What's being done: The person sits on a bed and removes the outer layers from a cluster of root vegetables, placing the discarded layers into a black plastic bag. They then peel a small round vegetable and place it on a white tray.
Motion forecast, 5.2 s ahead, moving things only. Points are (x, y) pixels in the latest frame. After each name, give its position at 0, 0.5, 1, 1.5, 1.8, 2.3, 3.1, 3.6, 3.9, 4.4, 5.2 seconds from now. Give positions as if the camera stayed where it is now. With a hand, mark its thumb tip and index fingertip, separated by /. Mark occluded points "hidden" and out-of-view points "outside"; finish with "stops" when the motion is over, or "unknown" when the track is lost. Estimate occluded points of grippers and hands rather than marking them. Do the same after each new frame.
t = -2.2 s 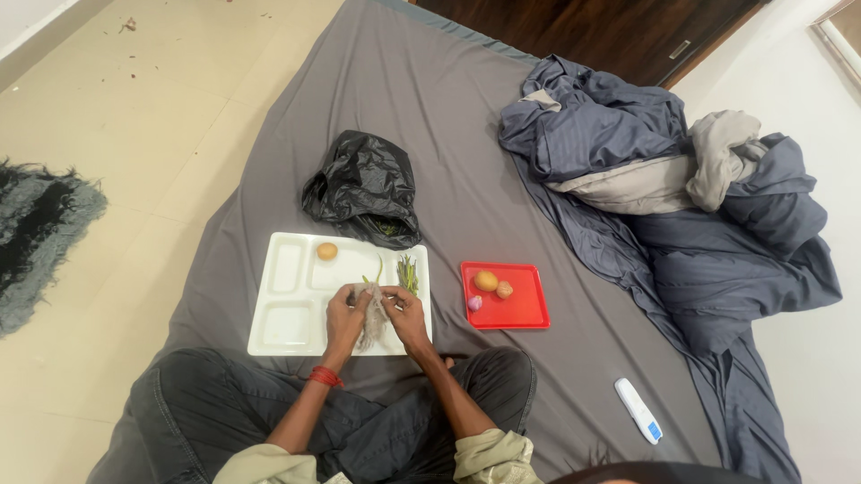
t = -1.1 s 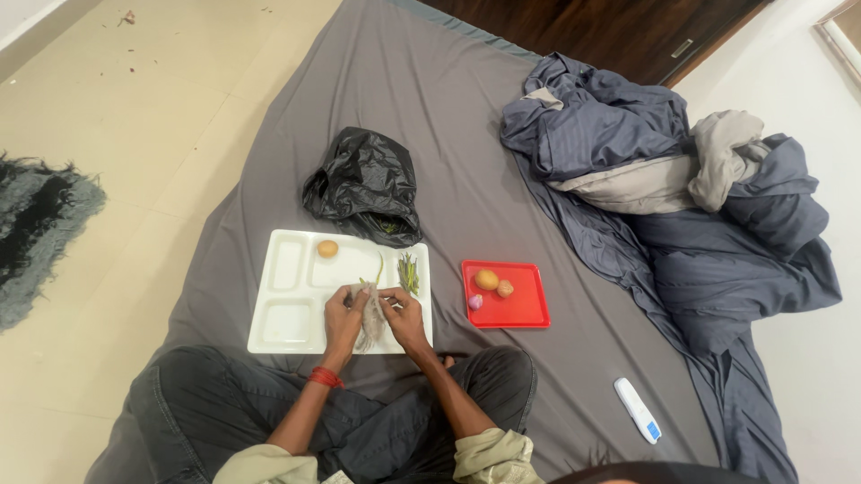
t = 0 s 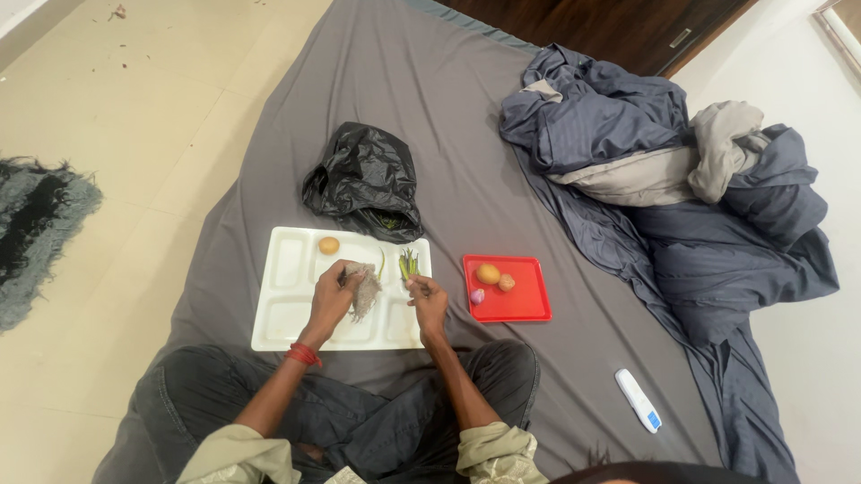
small grey cloth: (363, 290) (355, 301) (357, 301) (353, 293) (353, 291) (349, 290) (352, 287) (354, 285) (347, 284) (361, 281) (397, 282)
black plastic bag: (363, 181) (363, 181) (363, 181) (356, 169) (357, 162) (361, 163) (373, 181) (372, 178) (363, 181) stops
small brown potato: hidden hidden hidden hidden hidden hidden hidden hidden (382, 199) (393, 271) (400, 277)
left hand: (361, 274)/(360, 272) (347, 280)/(352, 282) (351, 279)/(353, 283) (345, 275)/(349, 275) (344, 273)/(348, 274) (341, 270)/(347, 273) (344, 268)/(349, 275) (346, 267)/(350, 272) (336, 263)/(347, 265) (359, 273)/(364, 259) (387, 277)/(398, 265)
right hand: (409, 283)/(409, 277) (428, 280)/(431, 275) (415, 252)/(419, 251) (397, 209)/(384, 190) (386, 180)/(388, 162) (384, 164)/(389, 140) (389, 191)/(393, 177) (385, 194)/(386, 184) (376, 198)/(379, 188) (406, 246)/(387, 268) (411, 260)/(394, 273)

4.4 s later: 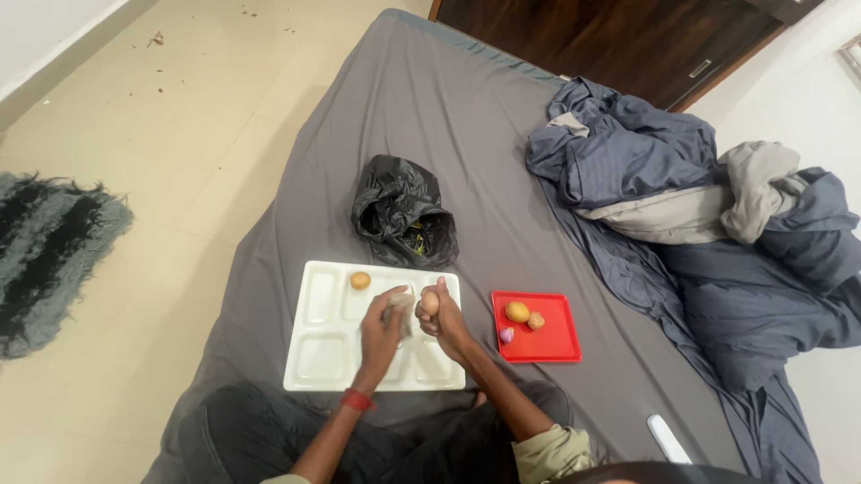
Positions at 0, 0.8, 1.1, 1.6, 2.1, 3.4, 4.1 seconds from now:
small grey cloth: (401, 313) (439, 317) (437, 313) (437, 320) stops
left hand: (400, 305)/(404, 291) (429, 311)/(440, 299) (433, 313)/(435, 309) (431, 313)/(439, 304) (434, 315)/(439, 306) (435, 324)/(444, 309) (426, 321)/(436, 306)
right hand: (443, 278)/(423, 299) (446, 291)/(428, 304) (450, 287)/(430, 299) (446, 292)/(429, 309) (441, 294)/(428, 311) (442, 299)/(431, 301) (433, 300)/(425, 304)

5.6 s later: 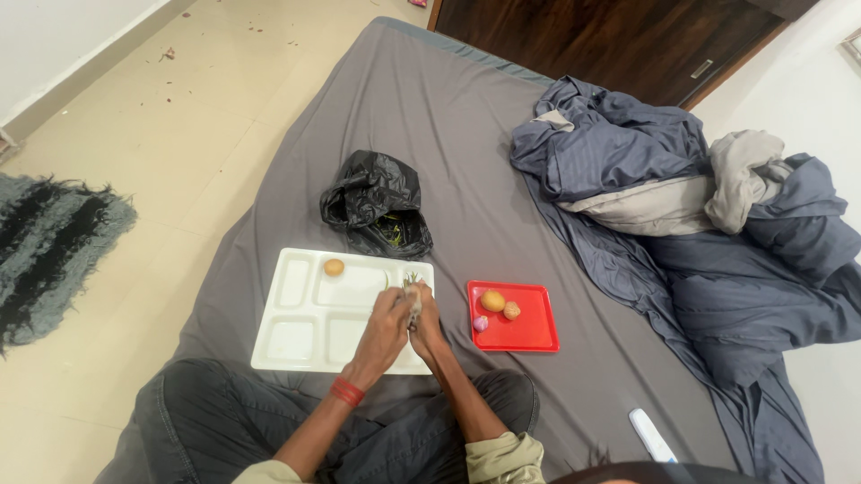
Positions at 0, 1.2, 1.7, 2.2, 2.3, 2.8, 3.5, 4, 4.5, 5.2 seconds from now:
left hand: (405, 314)/(416, 295) (394, 297)/(400, 286) (398, 290)/(403, 286) (392, 297)/(408, 282) (400, 306)/(413, 292) (401, 300)/(409, 285) (394, 295)/(403, 285) (398, 300)/(404, 289) (399, 297)/(404, 294) (406, 307)/(413, 302)

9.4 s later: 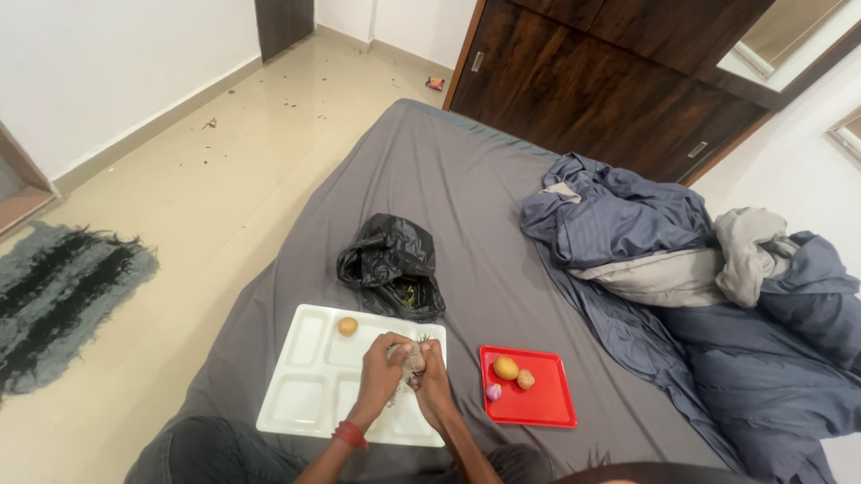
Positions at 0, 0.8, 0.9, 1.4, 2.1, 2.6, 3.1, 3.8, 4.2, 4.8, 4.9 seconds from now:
small grey cloth: (406, 366) (420, 357) (417, 355) (420, 356) (427, 365) (408, 354) (421, 366) (421, 363) (419, 363) (410, 359) (409, 360)
small brown potato: (416, 362) hidden hidden hidden (429, 348) (420, 349) hidden hidden hidden (420, 353) (420, 353)
left hand: (405, 345)/(406, 344) (412, 348)/(418, 341) (411, 344)/(417, 339) (413, 344)/(419, 341) (420, 368)/(428, 359) (402, 340)/(403, 335) (415, 353)/(422, 351) (416, 354)/(421, 353) (411, 350)/(418, 346) (407, 342)/(410, 340) (404, 343)/(409, 338)

